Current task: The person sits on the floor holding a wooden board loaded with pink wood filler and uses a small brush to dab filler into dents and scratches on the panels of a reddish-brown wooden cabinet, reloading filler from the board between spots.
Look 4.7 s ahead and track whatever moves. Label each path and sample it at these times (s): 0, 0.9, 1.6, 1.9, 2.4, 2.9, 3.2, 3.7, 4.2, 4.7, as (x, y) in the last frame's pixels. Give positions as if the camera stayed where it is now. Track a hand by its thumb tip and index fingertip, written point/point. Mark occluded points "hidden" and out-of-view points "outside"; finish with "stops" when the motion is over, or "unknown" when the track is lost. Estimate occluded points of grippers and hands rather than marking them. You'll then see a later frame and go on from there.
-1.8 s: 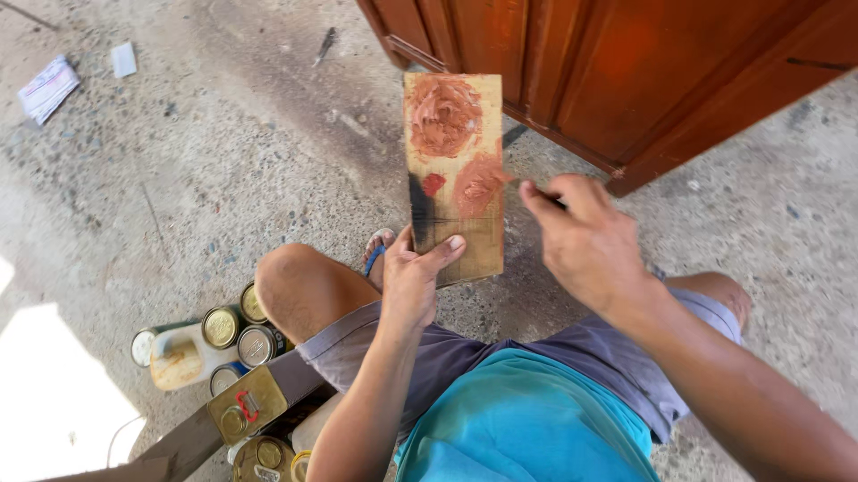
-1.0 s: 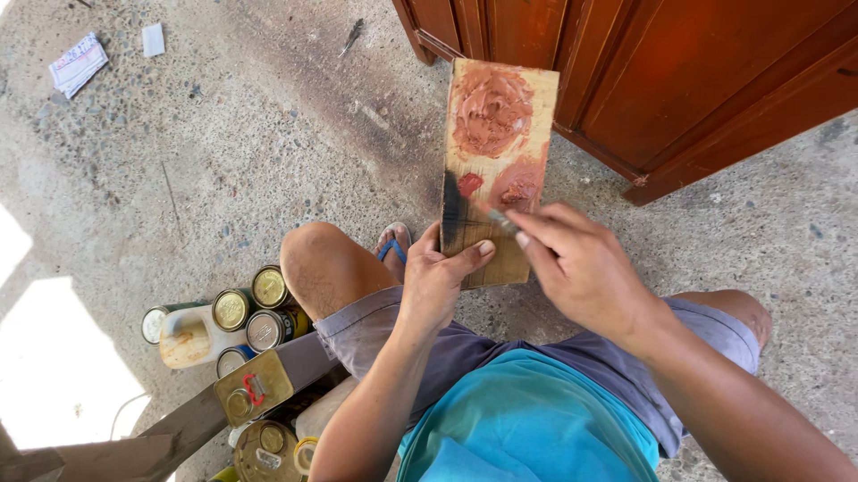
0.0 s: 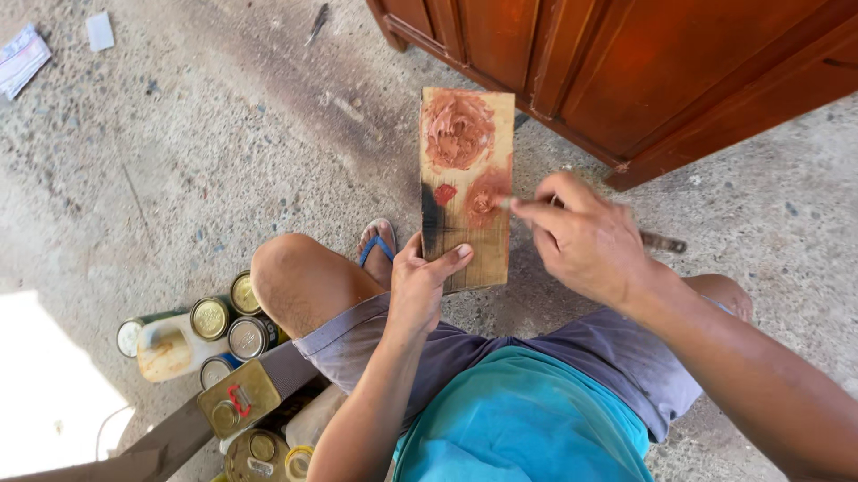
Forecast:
small thin filler brush: (534, 206) (514, 206) (531, 208) (514, 205) (512, 213) (512, 206) (505, 216) (531, 191) (513, 213) (534, 202)
right hand: (533, 229)/(514, 217) (535, 219)/(515, 204) (540, 214)/(527, 199) (540, 215)/(520, 204) (527, 223)/(519, 212) (535, 218)/(512, 204) (528, 219)/(519, 205) (543, 216)/(532, 203) (531, 222)/(520, 209) (540, 223)/(521, 214)

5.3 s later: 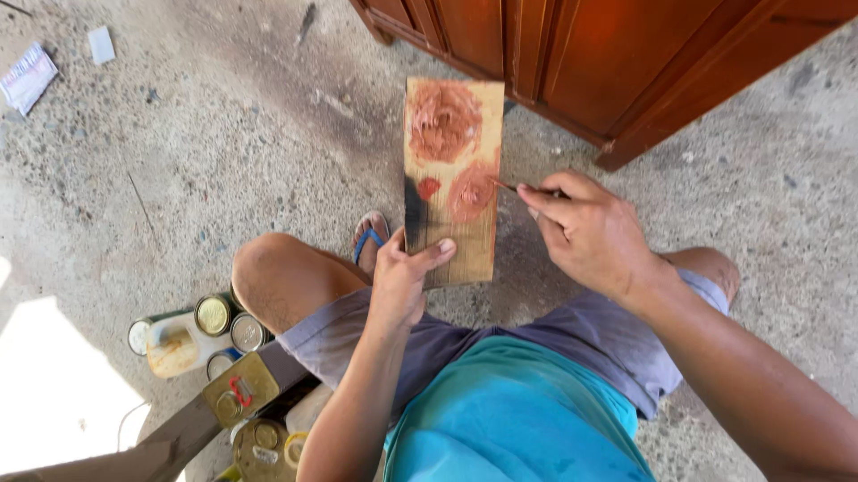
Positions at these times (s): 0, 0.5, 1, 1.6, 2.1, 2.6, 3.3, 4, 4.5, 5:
wooden board with pink filler: (452, 181) (459, 176) (500, 236) (496, 235) (496, 207) (489, 203) (490, 200) (489, 200) (483, 199) (481, 197)
small thin filler brush: (526, 191) (513, 215) (578, 41) outside outside outside outside outside outside outside
left hand: (448, 245)/(442, 222) (452, 245)/(444, 221) (461, 263)/(470, 242) (458, 248)/(472, 233) (459, 227)/(468, 212) (455, 225)/(463, 207) (455, 222)/(463, 206) (454, 223)/(461, 207) (451, 222)/(458, 206) (447, 221)/(457, 205)
right hand: (539, 213)/(519, 196) (531, 233)/(517, 221) (577, 85)/(588, 52) outside outside outside outside outside outside outside

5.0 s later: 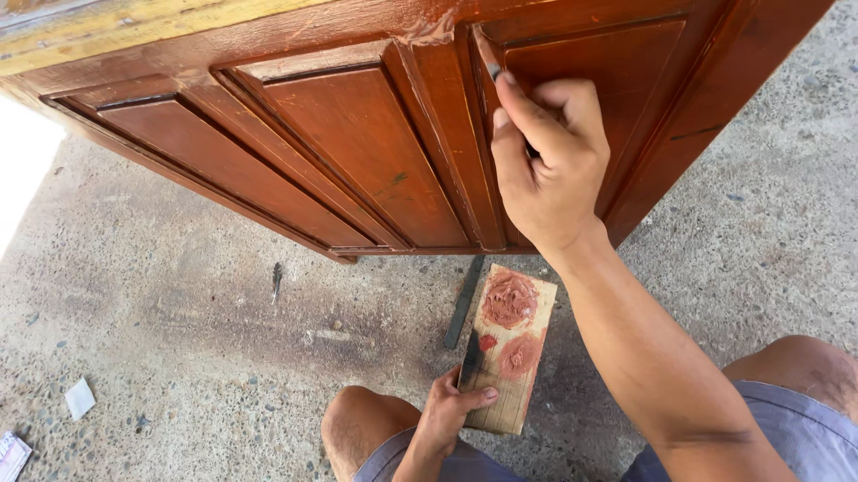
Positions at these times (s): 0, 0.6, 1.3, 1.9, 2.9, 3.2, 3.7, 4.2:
wooden board with pink filler: (508, 348) (474, 343) (415, 269) (416, 268) (375, 318) (386, 318) (386, 310) (388, 317)
small thin filler brush: (495, 71) (504, 150) (523, 283) (481, 315) (495, 159) (493, 147) (504, 169) (490, 169)
left hand: (492, 391)/(489, 367) (468, 388)/(463, 366) (438, 345)/(419, 317) (435, 348)/(418, 319) (390, 366)/(381, 351) (400, 365)/(392, 350) (399, 359)/(389, 341) (399, 364)/(390, 349)
right hand: (495, 107)/(491, 84) (505, 172)/(504, 151) (535, 307)/(517, 285) (504, 336)/(478, 318) (505, 195)/(503, 183) (504, 187)/(502, 175) (504, 185)/(500, 169) (498, 193)/(493, 176)

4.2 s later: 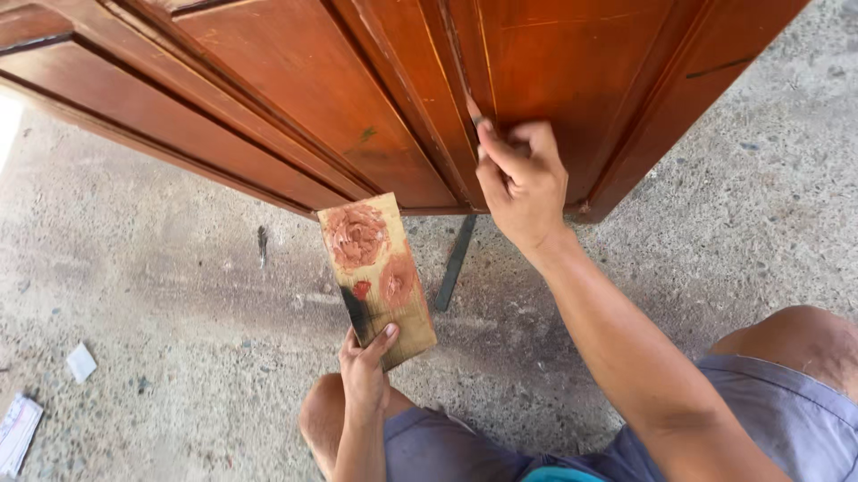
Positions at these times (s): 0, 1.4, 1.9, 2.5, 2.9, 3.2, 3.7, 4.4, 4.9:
wooden board with pink filler: (378, 280) (392, 272) (394, 267) (406, 258) (405, 259) (394, 267) (363, 287) (375, 288) (389, 287)
small thin filler brush: (479, 120) (506, 176) (483, 46) (467, 277) (457, 281) (443, 298) (503, 176) (489, 163) (501, 172)
left hand: (390, 327)/(381, 311) (406, 320)/(399, 303) (409, 316)/(401, 298) (425, 313)/(414, 294) (422, 316)/(411, 298) (414, 322)/(401, 305) (383, 342)/(373, 328) (394, 346)/(383, 329) (403, 342)/(392, 324)
right hand: (488, 148)/(482, 129) (504, 196)/(503, 180) (491, 87)/(484, 61) (501, 295)/(481, 280) (477, 292)/(457, 279) (466, 299)/(449, 286) (508, 201)/(508, 185) (498, 195)/(493, 182) (502, 185)/(502, 182)

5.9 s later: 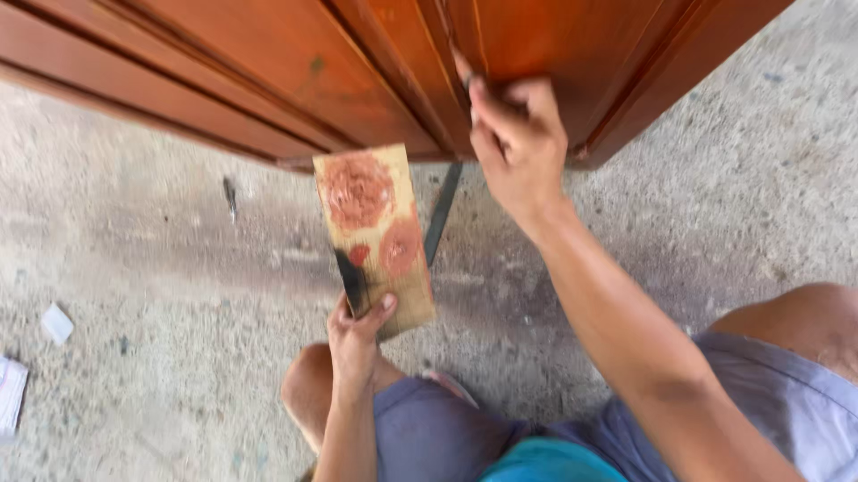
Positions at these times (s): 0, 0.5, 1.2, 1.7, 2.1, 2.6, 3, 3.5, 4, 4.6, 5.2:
wooden board with pink filler: (374, 241) (380, 244) (386, 246) (389, 243) (396, 219) (397, 215) (354, 242) (347, 264) (355, 266) (355, 268) (359, 272)
small thin filler brush: (471, 80) (469, 79) (480, 116) (481, 95) (469, 227) (452, 236) (504, 168) (492, 157) (480, 140) (479, 131) (476, 128)
left hand: (390, 297)/(380, 280) (396, 302)/(385, 283) (398, 304)/(388, 284) (401, 299)/(391, 278) (414, 281)/(400, 262) (415, 281)/(401, 259) (378, 299)/(365, 282) (369, 329)/(358, 308) (375, 330)/(366, 310) stops
right hand: (478, 123)/(477, 98) (479, 117)/(476, 93) (479, 136)/(477, 120) (480, 120)/(477, 103) (498, 245)/(479, 230) (477, 252)/(456, 240) (511, 191)/(505, 174) (494, 172)/(488, 160) (487, 168)/(483, 156) (490, 160)/(484, 154) (484, 159)/(484, 143)

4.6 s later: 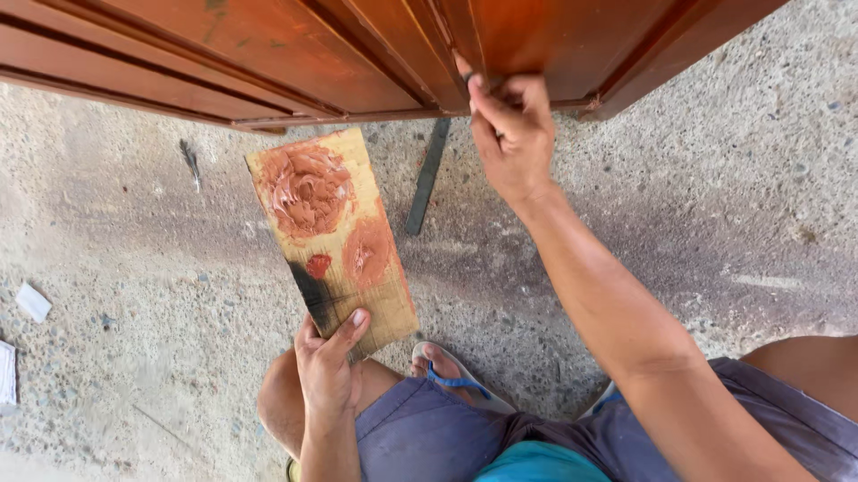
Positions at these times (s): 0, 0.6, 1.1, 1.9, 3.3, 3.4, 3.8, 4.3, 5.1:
wooden board with pink filler: (334, 242) (339, 247) (355, 238) (356, 242) (341, 237) (340, 253) (344, 276) stops
small thin filler brush: (469, 76) (465, 73) (464, 61) (473, 81) (513, 121) (501, 120) (484, 120) (474, 109) (471, 101)
left hand: (360, 312)/(350, 291) (363, 315)/(351, 292) (374, 303)/(367, 284) (377, 309)/(367, 285) (365, 299)/(356, 279) (363, 315)/(356, 298) (365, 343)/(358, 327) stops
right hand: (482, 112)/(475, 105) (475, 111)/(474, 92) (473, 104)/(471, 95) (474, 104)/(472, 88) (520, 148)/(516, 131) (511, 146)/(504, 129) (487, 140)/(483, 126) (481, 137)/(478, 128) (479, 127)/(475, 116)

